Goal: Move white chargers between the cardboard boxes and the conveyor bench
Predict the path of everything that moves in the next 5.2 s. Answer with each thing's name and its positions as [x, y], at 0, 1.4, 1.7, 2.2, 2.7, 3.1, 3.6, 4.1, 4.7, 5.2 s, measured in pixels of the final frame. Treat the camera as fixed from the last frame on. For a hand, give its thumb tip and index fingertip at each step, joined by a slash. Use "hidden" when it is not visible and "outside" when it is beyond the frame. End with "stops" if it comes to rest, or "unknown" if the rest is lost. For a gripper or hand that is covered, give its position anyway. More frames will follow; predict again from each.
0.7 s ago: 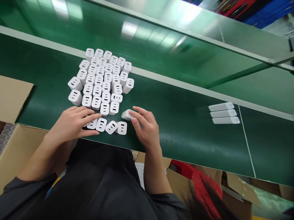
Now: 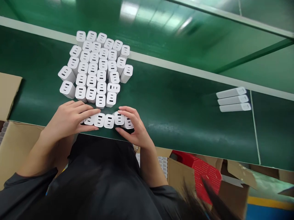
white charger: hidden hidden hidden hidden [70, 115] [71, 115] [72, 115] [69, 118] [69, 119] [60, 117]
white charger: [119, 118] [119, 123] stops
left hand: [96, 126]/[98, 111] [97, 127]/[99, 111] [97, 127]/[99, 111] [99, 128]/[100, 111] [68, 136]/[72, 102] [83, 129]/[75, 100] [80, 128]/[74, 101] [81, 126]/[77, 101] [75, 129]/[78, 105] [68, 124]/[62, 108]
right hand: [119, 128]/[118, 112] [118, 132]/[121, 111] [125, 131]/[126, 111] [122, 130]/[123, 112] [120, 134]/[123, 112] [120, 134]/[121, 113] [120, 132]/[120, 113] [119, 131]/[120, 112] [121, 131]/[121, 113] [118, 133]/[119, 113]

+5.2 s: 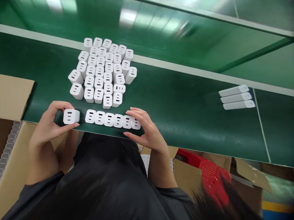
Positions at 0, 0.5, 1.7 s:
white charger: [71, 116] [141, 162] [157, 128]
white charger: [127, 122] [135, 122] [135, 122]
white charger: [136, 123] [166, 142] [169, 129]
left hand: [78, 123]/[73, 108] [140, 164]/[145, 152] [119, 127]/[125, 113]
right hand: [125, 132]/[126, 111] [162, 150]/[176, 138] [155, 133]/[163, 120]

